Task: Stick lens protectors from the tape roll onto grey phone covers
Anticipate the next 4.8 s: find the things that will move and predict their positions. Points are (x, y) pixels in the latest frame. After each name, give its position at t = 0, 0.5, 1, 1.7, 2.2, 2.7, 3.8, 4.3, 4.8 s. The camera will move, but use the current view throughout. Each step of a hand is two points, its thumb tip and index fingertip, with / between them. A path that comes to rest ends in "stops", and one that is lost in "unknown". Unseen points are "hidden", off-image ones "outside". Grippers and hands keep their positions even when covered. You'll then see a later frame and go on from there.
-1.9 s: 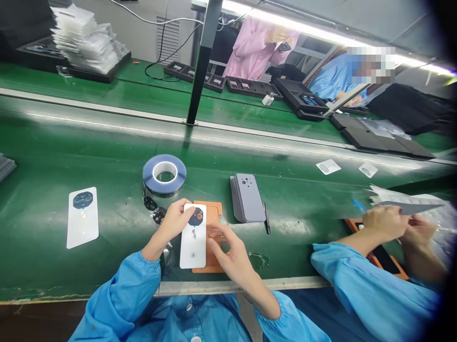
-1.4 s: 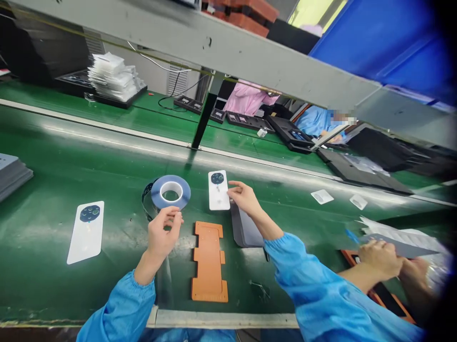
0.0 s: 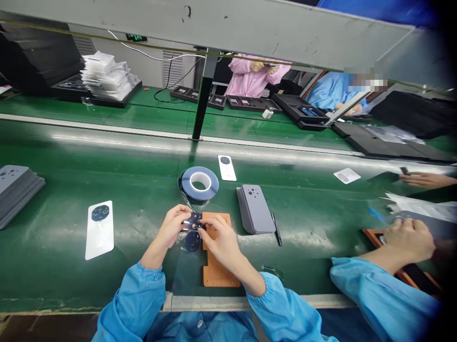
grey and white phone cover: (258, 208) (258, 208) (258, 208) (258, 208) (258, 208) (258, 208) (258, 208) (262, 205) (226, 246)
round black lens protector: (195, 220) (193, 223) (218, 230) stops
round black lens protector: (192, 241) (187, 240) (187, 227) (187, 211) stops
left hand: (193, 213)/(190, 213) (194, 212)/(190, 214) (180, 206)/(173, 202) (208, 227)/(203, 230) (209, 228)/(203, 230) (209, 229)/(204, 230) (207, 229)/(203, 231) (206, 229)/(203, 231) (208, 219)/(205, 230)
right hand: (202, 228)/(199, 222) (196, 242)/(191, 238) (224, 235)/(224, 233) (224, 230)/(223, 223) (224, 230)/(226, 224) (226, 226)/(228, 226) (254, 205)/(248, 198) (262, 189)/(262, 179) (228, 226)/(228, 220)

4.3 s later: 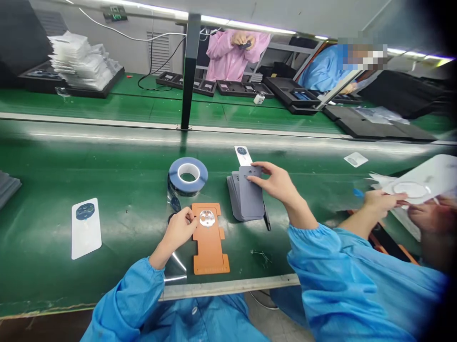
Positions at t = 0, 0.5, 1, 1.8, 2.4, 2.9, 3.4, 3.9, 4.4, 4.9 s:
grey and white phone cover: (251, 193) (214, 235) (210, 236) (211, 236) (213, 236) (204, 240) (199, 228) (221, 153) (244, 155) (244, 155)
round black lens protector: (207, 218) (207, 218) hidden hidden hidden hidden (193, 209) (219, 144) (242, 149) (242, 149)
round black lens protector: (176, 204) (176, 204) (176, 204) (176, 204) (176, 204) (176, 204) (174, 213) (172, 221) (177, 220) (183, 216)
left hand: (195, 220)/(193, 222) (196, 210)/(195, 221) (201, 226)/(193, 221) (199, 227)/(193, 221) (199, 226)/(194, 221) (190, 203)/(194, 220) (186, 202)/(188, 209) (175, 202)/(174, 197) (177, 197)/(182, 203) (182, 200)/(182, 210)
right hand: (250, 177)/(251, 167) (215, 215)/(216, 209) (212, 217)/(209, 208) (211, 219)/(208, 209) (215, 234)/(208, 219) (215, 249)/(210, 228) (210, 235)/(207, 218) (229, 157)/(232, 152) (198, 195)/(194, 193) (186, 221)/(182, 211)

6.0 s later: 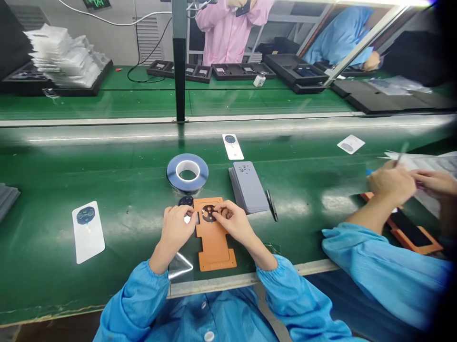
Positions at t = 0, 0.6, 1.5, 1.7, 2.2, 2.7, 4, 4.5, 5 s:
grey and white phone cover: (251, 186) (251, 186) (251, 186) (251, 186) (251, 186) (252, 184) (214, 233) stops
left hand: (193, 213)/(194, 215) (199, 213)/(195, 218) (199, 214)/(195, 218) (200, 214)/(195, 218) (196, 214)/(195, 218) (195, 213)/(194, 218) (203, 224)/(194, 219) stops
right hand: (213, 213)/(215, 211) (214, 211)/(217, 211) (217, 210)/(221, 209) (218, 209)/(221, 210) (248, 181)/(241, 171) (251, 171)/(244, 158) (219, 219)/(209, 203) (215, 228)/(201, 212) (220, 231)/(216, 216)

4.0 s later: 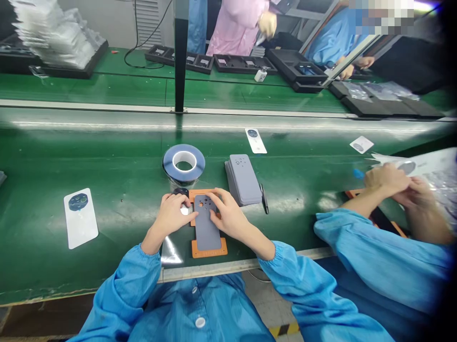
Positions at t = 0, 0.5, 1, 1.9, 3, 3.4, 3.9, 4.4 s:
grey and white phone cover: (208, 222) (207, 223) (208, 223) (213, 181) (221, 139) stops
round black lens protector: hidden hidden hidden (211, 161) (220, 131) stops
round black lens protector: hidden hidden hidden hidden (179, 203) (198, 208) (204, 204) (205, 203)
left hand: (197, 214)/(189, 209) (196, 214)/(189, 209) (197, 212)/(190, 210) (181, 190)/(180, 202) (180, 194)/(183, 196) (176, 191)/(171, 186) (187, 201)/(189, 199) (195, 204)/(189, 202)
right hand: (214, 209)/(204, 194) (209, 218)/(196, 202) (214, 220)/(211, 207) (227, 186)/(222, 171) (189, 197)/(183, 195) (205, 205)/(205, 209) (209, 205)/(211, 200) (210, 203)/(212, 199)

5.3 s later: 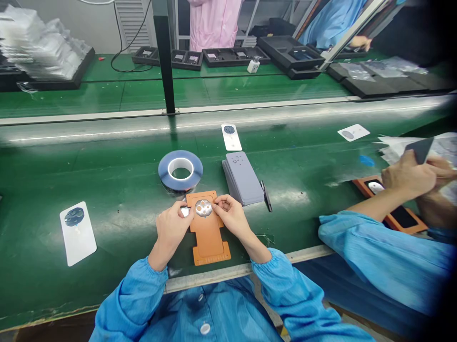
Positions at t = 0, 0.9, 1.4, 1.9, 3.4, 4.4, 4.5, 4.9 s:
grey and white phone cover: (246, 177) (244, 177) (202, 231) (203, 229) (188, 235) (204, 137) stops
round black lens protector: (204, 208) (196, 212) (196, 212) hidden hidden (201, 124) stops
left hand: (190, 210)/(187, 207) (190, 208)/(188, 201) (191, 204)/(191, 200) (196, 216)/(188, 199) (190, 205)/(192, 214) (177, 200)/(173, 198) (174, 202)/(176, 200) (178, 202)/(181, 201)
right hand: (211, 204)/(215, 204) (241, 162)/(247, 147) (206, 214)/(206, 199) (207, 214)/(199, 198) (208, 232)/(205, 214) (218, 134)/(219, 129) (216, 135)/(219, 129) (203, 168)/(200, 164)

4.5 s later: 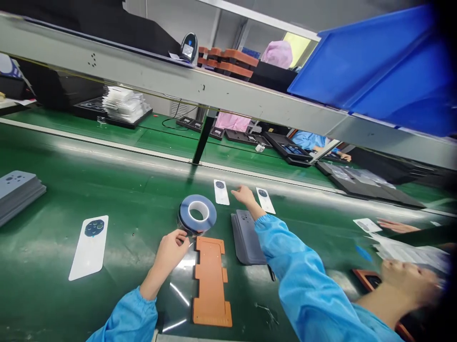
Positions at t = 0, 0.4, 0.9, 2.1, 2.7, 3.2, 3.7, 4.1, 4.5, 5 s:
grey and white phone cover: (251, 237) (251, 237) (251, 237) (251, 237) (251, 237) (251, 237) (251, 237) (251, 237) (250, 236) (252, 255)
round black lens protector: hidden hidden (191, 245) (202, 251) (209, 254) stops
left hand: (187, 239)/(188, 238) (192, 239)/(193, 240) (188, 242)/(190, 244) (180, 230)/(180, 240) (203, 252)/(203, 254) (203, 250)/(200, 254) stops
right hand: (232, 191)/(234, 187) (221, 215)/(218, 211) (201, 241)/(196, 232) (213, 247)/(210, 249) (216, 255)/(217, 248) (216, 254)/(216, 250) (219, 253)/(220, 252) (231, 252)/(229, 249) (243, 221)/(241, 206) (256, 233)/(256, 223)

